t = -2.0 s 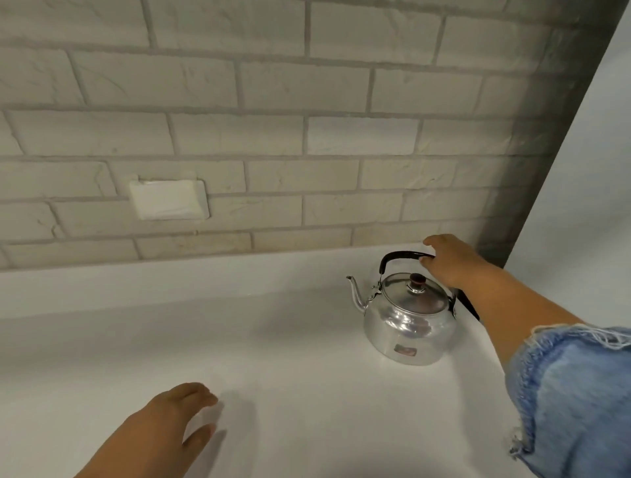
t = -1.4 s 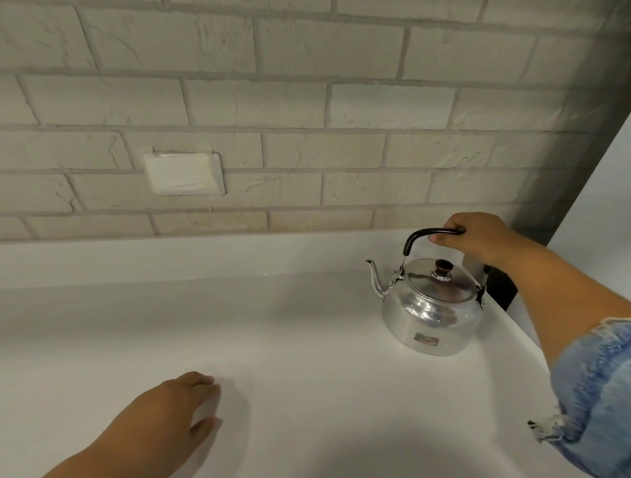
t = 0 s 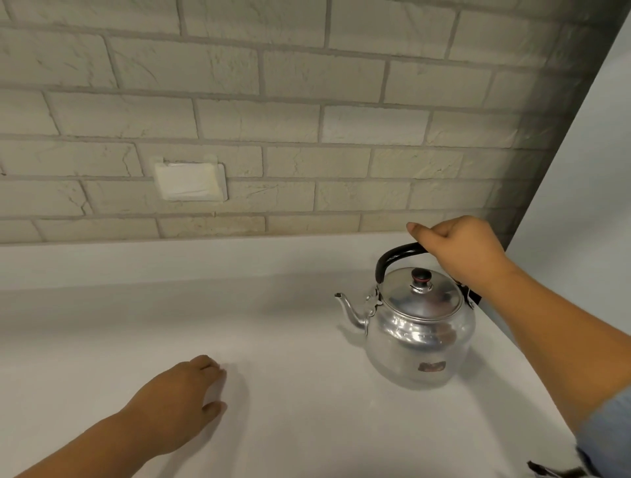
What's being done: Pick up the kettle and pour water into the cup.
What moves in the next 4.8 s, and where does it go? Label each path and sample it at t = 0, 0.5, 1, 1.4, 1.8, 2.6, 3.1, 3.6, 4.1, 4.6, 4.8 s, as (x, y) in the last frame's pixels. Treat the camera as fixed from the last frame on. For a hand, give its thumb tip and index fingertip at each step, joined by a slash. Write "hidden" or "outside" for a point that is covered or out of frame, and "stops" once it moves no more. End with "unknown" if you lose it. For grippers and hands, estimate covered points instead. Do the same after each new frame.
silver kettle with black handle: (418, 328) (323, 432) outside hidden hidden outside outside outside outside outside outside
left hand: (233, 390)/(238, 356) (101, 472)/(121, 459) unknown
right hand: (409, 224)/(453, 250) (317, 264)/(355, 304) outside unknown

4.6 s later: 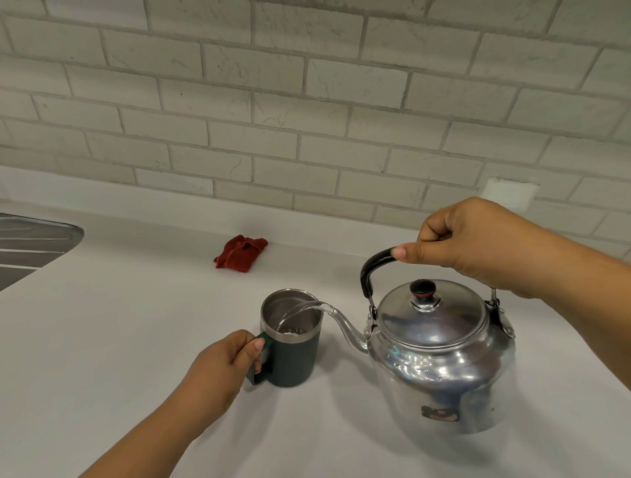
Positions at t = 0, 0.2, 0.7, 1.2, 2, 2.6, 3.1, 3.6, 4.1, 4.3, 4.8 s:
silver kettle with black handle: (440, 357) (442, 357) (446, 360) (453, 360) (463, 357) (469, 353) (470, 351) (470, 351) (452, 363) (427, 370) (451, 401)
left hand: (256, 335)/(256, 362) (256, 333)/(256, 361) (256, 334)/(256, 361) (256, 334)/(256, 362) (257, 333)/(257, 361) (256, 334)/(256, 361) (256, 334)/(256, 361) (256, 333)/(256, 359) (257, 332)/(257, 360) (259, 333)/(257, 361) (263, 314)/(261, 319)
right hand: (388, 252)/(428, 263) (389, 252)/(428, 264) (388, 257)/(430, 267) (387, 259)/(432, 268) (385, 260)/(423, 269) (384, 257)/(424, 266) (381, 256)/(421, 263) (380, 256)/(418, 263) (387, 256)/(427, 268) (393, 260)/(438, 277) (439, 280)/(469, 305)

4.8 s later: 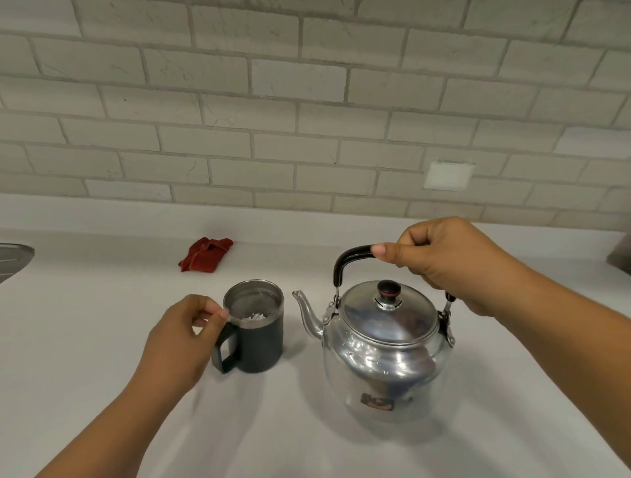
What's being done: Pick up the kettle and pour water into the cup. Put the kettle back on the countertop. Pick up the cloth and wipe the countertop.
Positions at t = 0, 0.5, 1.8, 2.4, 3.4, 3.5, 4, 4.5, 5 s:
silver kettle with black handle: (386, 351) (482, 368) (629, 286) (608, 280) (598, 275) stops
left hand: (222, 303)/(221, 309) (340, 319)/(344, 328) (534, 308)/(541, 305) (526, 319)/(504, 308) (526, 317)/(512, 294) (524, 318)/(510, 296) (536, 330)/(537, 317) (556, 320)/(551, 318) (333, 204)/(314, 196)
right hand: (368, 250)/(399, 269) (489, 267)/(513, 290) outside outside (613, 272)/outside (616, 272)/outside (616, 281)/(623, 266) (569, 289)/(561, 293) (403, 278)/(398, 287)

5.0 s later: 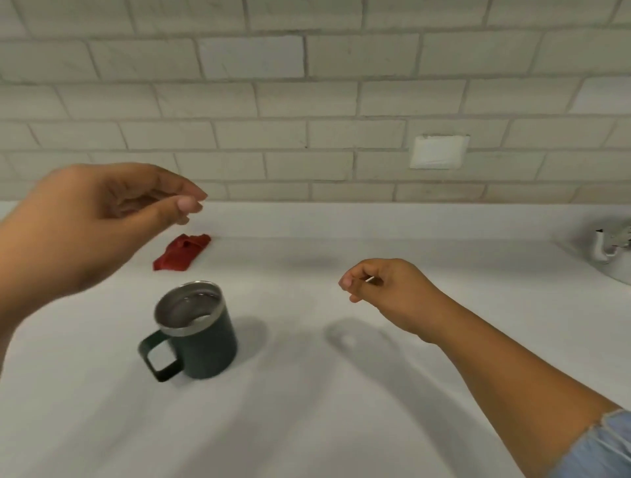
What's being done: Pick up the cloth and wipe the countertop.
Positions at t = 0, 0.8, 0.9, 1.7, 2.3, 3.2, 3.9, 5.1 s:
red cloth: (181, 252) (184, 251) (185, 256) (307, 301) (560, 407) outside outside (571, 310)
left hand: (197, 200)/(204, 190) (188, 277)/(180, 253) (180, 276)/(179, 262) (299, 281)/(323, 255) (360, 319)/(359, 313) (442, 394)/(452, 401) (452, 404)/(435, 351) (447, 405)/(430, 351)
right hand: (346, 278)/(342, 288) (315, 293)/(304, 298) (312, 295)/(300, 300) (299, 285)/(306, 269) (552, 353)/(538, 336) outside outside (549, 318)/(544, 294)

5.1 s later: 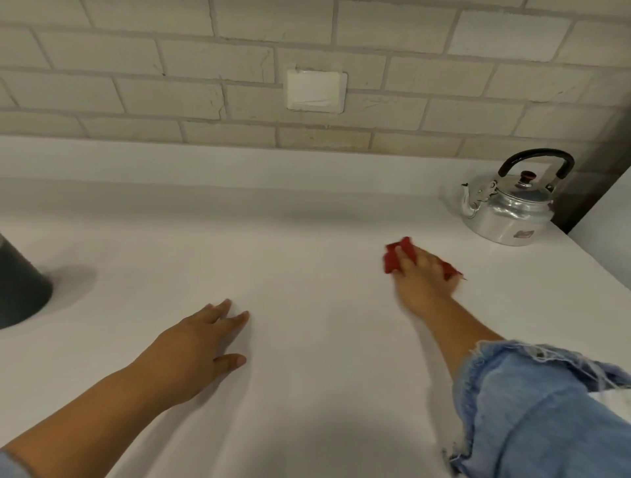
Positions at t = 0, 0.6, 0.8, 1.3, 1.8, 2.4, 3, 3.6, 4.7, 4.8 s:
red cloth: (414, 260) (424, 284) (475, 310) (252, 394) (616, 362) (594, 380) (481, 253) (398, 204) (320, 324) (320, 345)
left hand: (247, 349)/(250, 299) (192, 368)/(194, 322) (191, 368)/(195, 321) (167, 363)/(196, 323) (172, 365)/(196, 324) (195, 365)/(207, 333) (203, 311)/(213, 283) (214, 287)/(221, 254) (84, 385)/(100, 353) (67, 409)/(84, 367)
right hand: (394, 268)/(399, 245) (426, 271)/(410, 268) (465, 317)/(466, 298) (264, 393)/(235, 365) (604, 391)/(607, 371) (598, 354)/(584, 334) (467, 261)/(476, 244) (387, 210)/(393, 196) (306, 311)/(295, 295) (309, 350)/(306, 314)

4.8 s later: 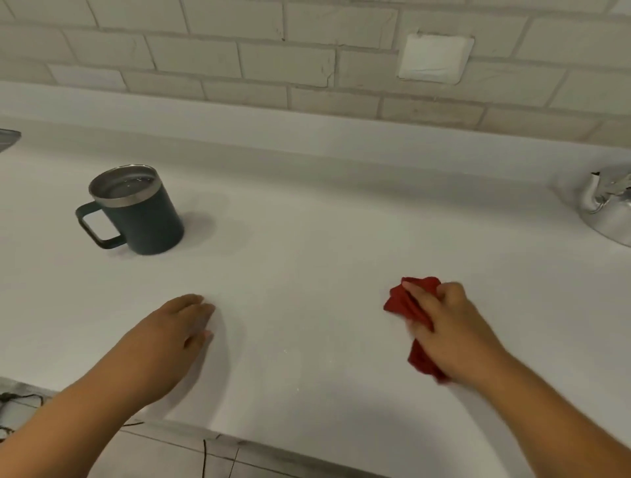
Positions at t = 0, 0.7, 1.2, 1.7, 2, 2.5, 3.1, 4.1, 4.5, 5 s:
red cloth: (418, 315) (343, 311) (335, 371) (193, 316) (325, 280) (157, 299) (101, 340) (86, 300) (118, 285) (94, 278)
left hand: (211, 324)/(218, 295) (102, 352)/(118, 316) (93, 362)/(113, 329) (55, 334)/(77, 296) (31, 330)/(50, 288) (32, 330)/(51, 290) (52, 318)/(65, 279) (85, 337)/(122, 300) (125, 303)/(152, 278) (84, 281)/(105, 270)
right hand: (408, 318)/(404, 284) (336, 317)/(352, 281) (330, 348)/(346, 310) (198, 294)/(209, 268) (319, 271)/(338, 257) (159, 280)/(148, 263) (113, 294)/(146, 263) (209, 318)/(224, 294) stops

